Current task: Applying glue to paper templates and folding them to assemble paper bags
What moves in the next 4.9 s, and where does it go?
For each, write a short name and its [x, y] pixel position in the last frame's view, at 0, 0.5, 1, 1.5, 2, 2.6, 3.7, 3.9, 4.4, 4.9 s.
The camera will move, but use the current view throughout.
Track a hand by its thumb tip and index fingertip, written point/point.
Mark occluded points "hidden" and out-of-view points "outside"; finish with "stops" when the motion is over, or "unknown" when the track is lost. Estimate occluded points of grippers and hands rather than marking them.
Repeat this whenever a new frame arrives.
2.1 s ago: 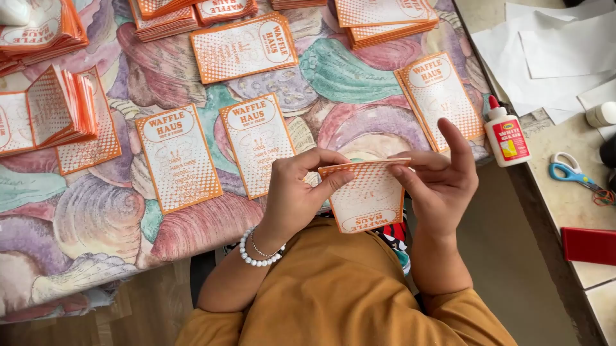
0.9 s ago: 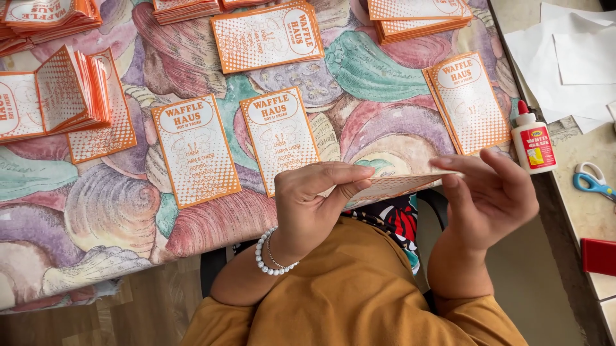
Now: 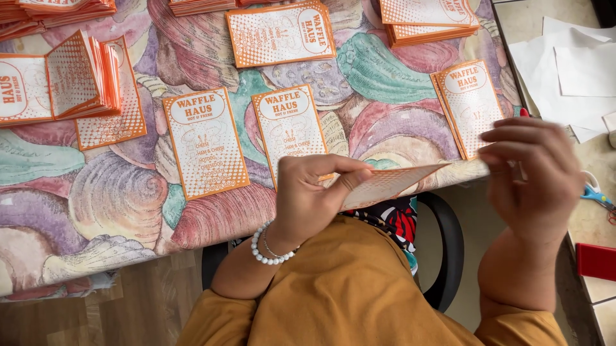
orange and white Waffle Haus paper bag: [387, 183] [385, 160] [421, 153] [417, 157] [422, 166] [404, 149] [400, 138] [399, 137] [401, 129] [403, 135]
left hand: [370, 169]/[369, 172] [313, 144]/[318, 143] [374, 145]/[369, 141] [356, 144]/[356, 143] [361, 147]/[359, 148] [380, 164]/[375, 141] [378, 177]/[371, 141] [373, 173]/[373, 140] stops
right hand: [492, 142]/[485, 152] [406, 148]/[415, 154] [472, 172]/[503, 104] [475, 143]/[515, 120] [479, 141]/[522, 120] [424, 120]/[437, 96] [435, 130]/[423, 115] [428, 131]/[429, 115] [422, 139]/[427, 109] [442, 131]/[430, 109]

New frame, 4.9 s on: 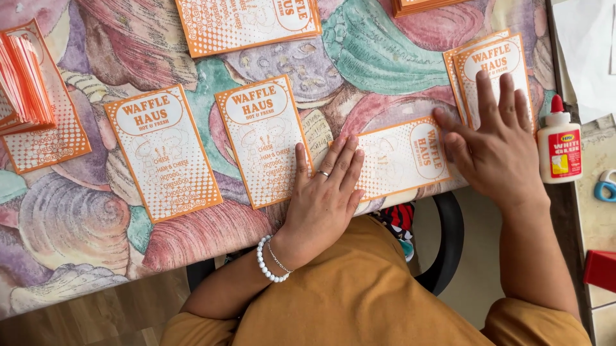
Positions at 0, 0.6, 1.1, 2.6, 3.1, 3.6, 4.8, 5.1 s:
orange and white Waffle Haus paper bag: [397, 159] [409, 182] [513, 98] stops
left hand: [362, 189]/[363, 149] [382, 230]/[376, 197] [376, 230]/[340, 234] [358, 264]/[374, 246] [288, 232]/[369, 230] [314, 268]/[365, 247] [250, 239]/[248, 257] [309, 207]/[299, 182]
right hand: [448, 138]/[435, 108] [428, 198]/[433, 198] [537, 98]/[604, 56] [471, 267]/[357, 255] [379, 260]/[409, 236] [351, 261]/[362, 239] [354, 171]/[362, 174] [401, 156]/[392, 187]

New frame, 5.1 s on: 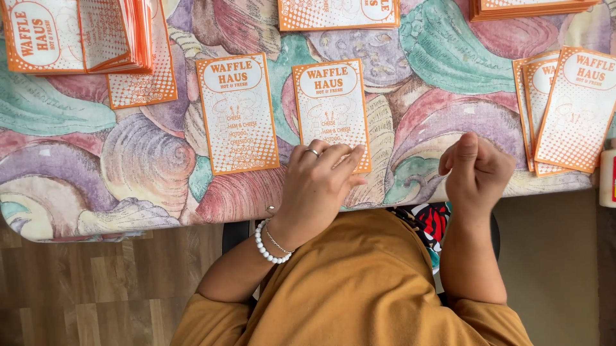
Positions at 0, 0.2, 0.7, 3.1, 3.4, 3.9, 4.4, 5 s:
orange and white Waffle Haus paper bag template: [331, 117] [331, 117] [394, 114] [424, 107] stops
white glue bottle with red cap: [608, 176] [608, 176] [608, 176] [596, 187] [453, 178] [444, 185] [452, 181] [462, 184]
left hand: [364, 178]/[362, 150] [367, 172]/[361, 168] [436, 153]/[422, 155] [374, 217]/[378, 172] [373, 214]/[378, 172] [372, 218]/[376, 176] [370, 213]/[376, 175] [371, 212]/[375, 175]
right hand: [470, 136]/[450, 170] [453, 150]/[451, 147] [436, 171]/[469, 152] [583, 179]/outside [435, 171]/[473, 164] [425, 177]/[472, 173] [432, 175]/[487, 174] [448, 175]/[501, 180]

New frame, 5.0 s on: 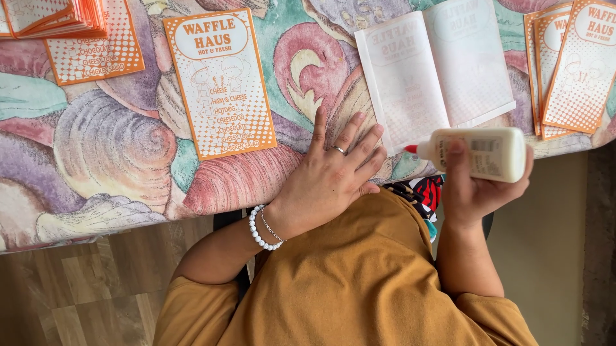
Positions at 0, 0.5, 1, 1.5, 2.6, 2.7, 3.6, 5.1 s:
orange and white Waffle Haus paper bag template: [434, 69] [434, 69] [434, 69] [434, 69] [443, 71] [443, 69] [444, 77] [436, 72]
white glue bottle with red cap: [474, 154] [495, 150] [507, 152] [498, 156] [577, 148] [589, 156] [578, 163] [497, 164]
left hand: [380, 190]/[383, 151] [379, 191]/[382, 151] [379, 191]/[381, 150] [379, 193]/[381, 150] [374, 83]/[414, 72] [377, 84]/[423, 73] [424, 145]/[436, 123] [405, 155]/[411, 126]
right hand: [458, 146]/[519, 147] [482, 142]/[546, 151] [496, 141]/[559, 151] [487, 145]/[546, 157] [600, 145]/[608, 137] [606, 150]/outside [574, 157]/[586, 160] [481, 154]/[523, 160]

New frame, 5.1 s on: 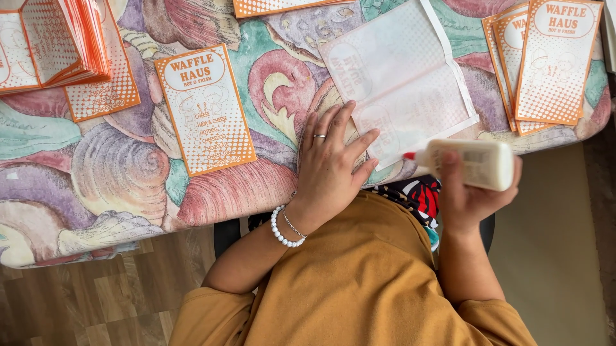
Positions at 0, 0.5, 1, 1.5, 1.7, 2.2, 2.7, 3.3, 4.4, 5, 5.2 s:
orange and white Waffle Haus paper bag template: [399, 82] [399, 82] [399, 82] [399, 82] [399, 82] [399, 82] [399, 85] [405, 84] [427, 122] [438, 134] [435, 137]
white glue bottle with red cap: [466, 162] [494, 151] [507, 149] [531, 141] [545, 137] [513, 149] [599, 145] outside outside stops
left hand: [375, 159]/[376, 132] [374, 159]/[376, 131] [374, 158]/[377, 131] [374, 158]/[377, 131] [375, 159]/[377, 131] [376, 158]/[379, 131] [375, 140]/[354, 99] [353, 109]/[334, 33] [417, 121]/[422, 59] [427, 145]/[416, 113] [424, 118]/[419, 108]
right hand: [449, 154]/[491, 156] [479, 143]/[536, 147] [494, 141]/[554, 150] [518, 133]/[580, 144] [532, 128]/[595, 141] [503, 140]/[565, 152] outside/[611, 145] outside outside [480, 125]/[602, 77] [472, 138]/[599, 91]

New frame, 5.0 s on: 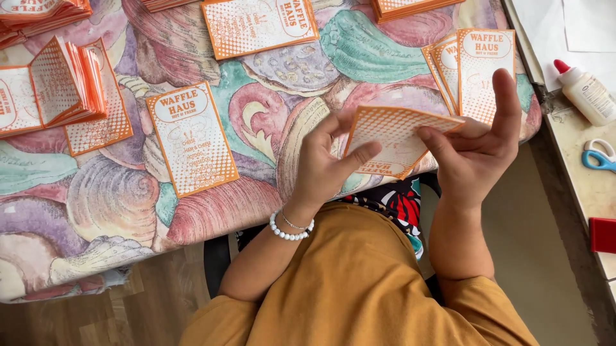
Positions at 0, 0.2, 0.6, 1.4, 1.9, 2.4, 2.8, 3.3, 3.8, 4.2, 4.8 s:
orange and white Waffle Haus paper bag template: [397, 140] [392, 143] [396, 151] [393, 154] [378, 157] [376, 150] [366, 132] [362, 143] [369, 140] [390, 145] [380, 145]
left hand: [378, 145]/[367, 120] [370, 122]/[365, 114] [362, 134]/[365, 125] [349, 139]/[349, 131] [348, 138]/[348, 134] [348, 144]/[346, 141] [289, 148]/[285, 127] [301, 134]/[298, 130] [292, 136]/[289, 131] [311, 144]/[308, 140] [323, 144]/[321, 142]
right hand: [425, 128]/[506, 81] [418, 139]/[502, 90] [437, 134]/[517, 89] [437, 140]/[507, 94] [398, 146]/[429, 105] [408, 114]/[410, 120] [387, 135]/[418, 69] [403, 149]/[447, 58] [427, 120]/[476, 77] [457, 117]/[508, 80] [417, 135]/[448, 104]

